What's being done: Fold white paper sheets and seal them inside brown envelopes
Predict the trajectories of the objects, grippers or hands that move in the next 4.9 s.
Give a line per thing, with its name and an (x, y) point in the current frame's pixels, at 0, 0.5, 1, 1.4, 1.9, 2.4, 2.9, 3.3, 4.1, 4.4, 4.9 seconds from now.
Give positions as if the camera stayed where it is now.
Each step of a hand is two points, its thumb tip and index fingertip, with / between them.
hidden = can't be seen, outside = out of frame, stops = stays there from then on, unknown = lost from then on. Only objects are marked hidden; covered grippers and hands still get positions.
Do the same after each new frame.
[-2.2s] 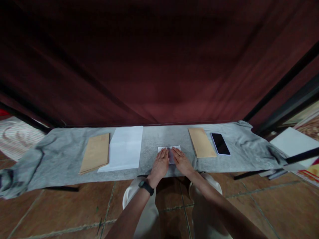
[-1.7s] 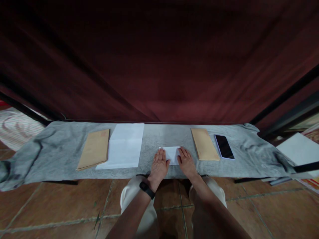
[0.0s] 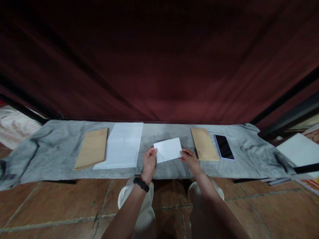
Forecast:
folded white paper: (168, 150) (172, 149) (174, 152) stops
left hand: (158, 149)/(158, 151) (166, 153)/(164, 154) (168, 157)/(165, 156) (165, 159)/(163, 155) (163, 161)/(163, 157) (181, 175)/(181, 162) (177, 178)/(176, 163) (173, 177)/(170, 162) (173, 176)/(168, 161) (170, 170)/(167, 161) (163, 157)/(165, 155)
right hand: (181, 152)/(181, 152) (180, 152)/(181, 153) (186, 157)/(186, 152) (172, 169)/(167, 161) (183, 169)/(180, 160) (186, 169)/(181, 160) (178, 169)/(175, 160) (183, 168)/(181, 159) (186, 157)/(184, 155) (186, 156)/(185, 154) (191, 153)/(184, 152)

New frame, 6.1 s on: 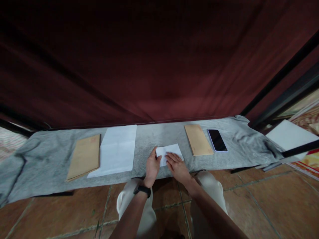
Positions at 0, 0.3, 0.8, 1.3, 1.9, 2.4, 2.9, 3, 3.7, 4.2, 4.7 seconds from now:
left hand: (160, 156)/(157, 148) (159, 157)/(160, 151) (164, 160)/(165, 154) (163, 167)/(166, 158) (160, 167)/(164, 158) (163, 166)/(165, 158) (168, 171)/(168, 160) (169, 172)/(168, 160) (167, 176)/(167, 165) (166, 180)/(167, 167) (106, 160)/(95, 156)
right hand: (169, 163)/(164, 156) (171, 162)/(168, 155) (172, 161)/(168, 155) (176, 160)/(172, 153) (182, 158)/(178, 152) (179, 159)/(174, 153) (170, 162)/(168, 155) (170, 160)/(168, 153) (158, 161)/(155, 156) (158, 158)/(155, 152) (159, 159)/(156, 152)

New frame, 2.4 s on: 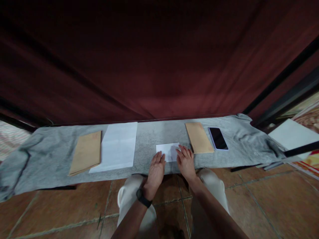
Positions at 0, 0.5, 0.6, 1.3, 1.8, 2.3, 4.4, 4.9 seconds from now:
brown envelope: (87, 151) (87, 151) (87, 151) (87, 151) (87, 151) (87, 151) (143, 150) (148, 155)
left hand: (163, 163)/(166, 155) (168, 168)/(168, 158) (169, 169)/(168, 158) (167, 173)/(167, 162) (166, 176)/(167, 164) (107, 156)/(96, 153) (157, 161)/(156, 163) (151, 168)/(148, 144)
right hand: (179, 157)/(175, 150) (170, 159)/(168, 152) (170, 157)/(168, 150) (158, 158)/(155, 153) (158, 155)/(155, 149) (159, 156)/(156, 149) (158, 151)/(158, 152) (163, 152)/(160, 151)

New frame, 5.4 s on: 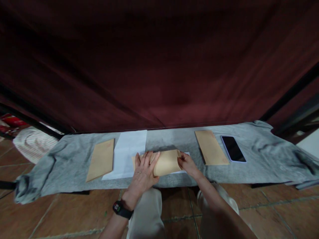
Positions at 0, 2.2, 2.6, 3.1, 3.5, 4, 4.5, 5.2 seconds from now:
brown envelope: (157, 163) (155, 167) (146, 160) (146, 160) (145, 161) stops
left hand: (157, 174)/(159, 153) (152, 177)/(159, 155) (143, 171)/(146, 148) (142, 173)/(146, 150) (147, 172)/(149, 149) (175, 182)/(171, 168) (179, 181)/(178, 168) (182, 186)/(181, 170)

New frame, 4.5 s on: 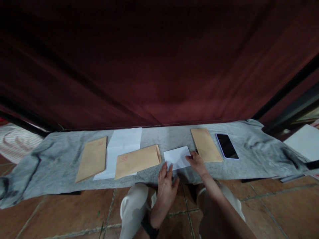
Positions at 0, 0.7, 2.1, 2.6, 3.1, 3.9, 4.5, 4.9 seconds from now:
folded white paper: (177, 158) (179, 160) (179, 161) (181, 154) (180, 162) (177, 159) (181, 159) (179, 166)
left hand: (174, 179)/(173, 166) (177, 184)/(176, 168) (171, 167)/(167, 160) (167, 161)/(164, 157) (171, 164)/(170, 168) (170, 165)/(168, 164) (173, 165)/(170, 168) (169, 160)/(169, 163)
right hand: (188, 157)/(187, 157) (191, 160)/(192, 158) (177, 172)/(179, 158) (188, 158)/(184, 157) (187, 153)/(183, 147) (185, 164)/(182, 155) (188, 158)/(186, 158) (187, 164)/(185, 163)

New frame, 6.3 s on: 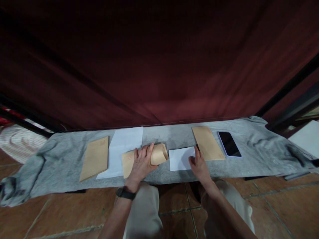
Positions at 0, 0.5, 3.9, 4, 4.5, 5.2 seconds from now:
folded white paper: (182, 159) (182, 156) (182, 156) (182, 156) (183, 159) (190, 154)
brown envelope: (145, 159) (154, 162) (158, 166) (157, 164) (149, 165) (147, 166)
left hand: (155, 164)/(153, 144) (166, 170)/(166, 149) (161, 172)/(167, 155) (160, 169)/(167, 151) (150, 168)/(151, 151) (148, 172)/(147, 152)
right hand: (191, 158)/(194, 147) (177, 164)/(171, 165) unknown

